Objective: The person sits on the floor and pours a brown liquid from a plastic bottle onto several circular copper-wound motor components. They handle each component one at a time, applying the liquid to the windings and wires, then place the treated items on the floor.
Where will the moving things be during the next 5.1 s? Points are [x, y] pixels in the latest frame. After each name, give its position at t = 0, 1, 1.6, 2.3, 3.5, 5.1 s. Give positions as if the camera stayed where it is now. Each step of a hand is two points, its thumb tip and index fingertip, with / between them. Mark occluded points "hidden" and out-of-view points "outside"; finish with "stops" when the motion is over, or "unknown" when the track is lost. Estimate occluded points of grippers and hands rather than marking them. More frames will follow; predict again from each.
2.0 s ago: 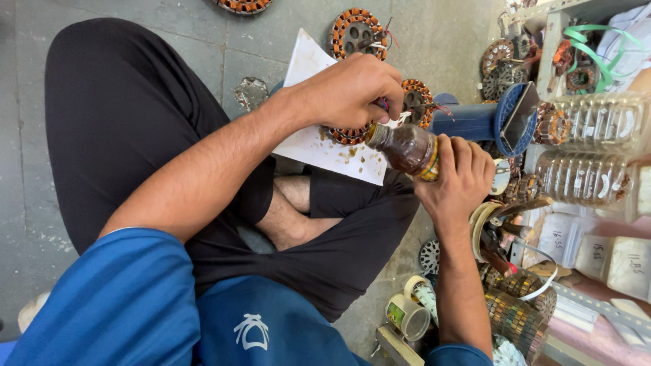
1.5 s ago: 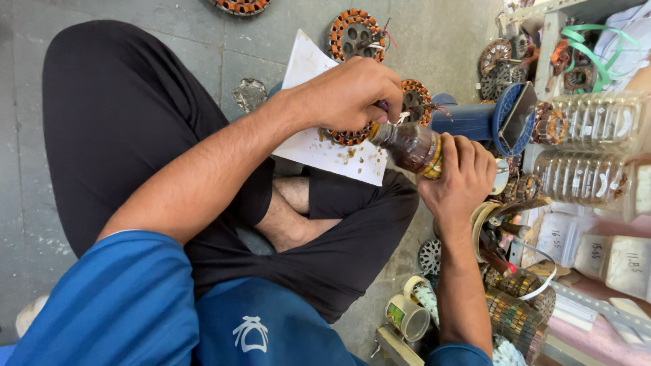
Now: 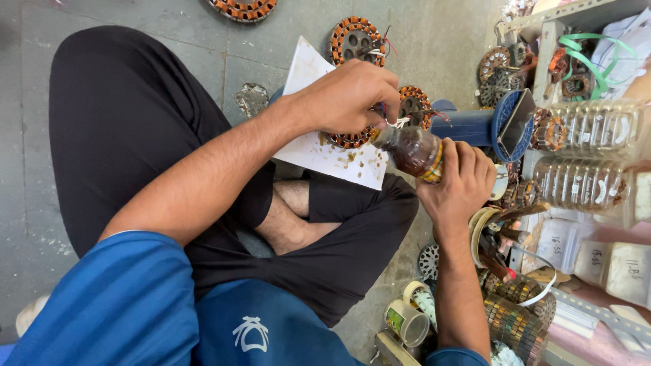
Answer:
plastic bottle of brown liquid: [417, 154] [411, 153] [422, 146] [421, 145] [451, 163] [396, 168]
circular copper-wound motor stator: [348, 124] [348, 122] [350, 121] [350, 120] [375, 130] hidden
left hand: [380, 131]/[388, 121] [381, 126]/[391, 119] [378, 122]/[390, 120] [378, 121]/[390, 121] [397, 133]/[396, 113] unknown
right hand: [428, 164]/[447, 138] [429, 165]/[446, 137] [433, 159]/[452, 134] [433, 158]/[452, 132] [429, 152]/[458, 157] [369, 201]/[393, 182]

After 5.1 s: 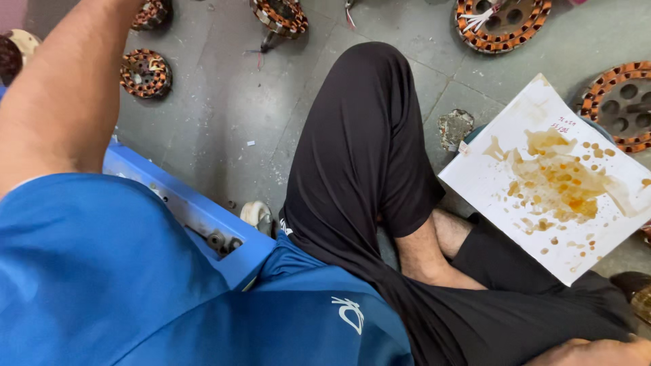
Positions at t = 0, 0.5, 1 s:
right hand: [560, 318]/[619, 323] [553, 311]/[603, 316] [582, 311]/[631, 318]

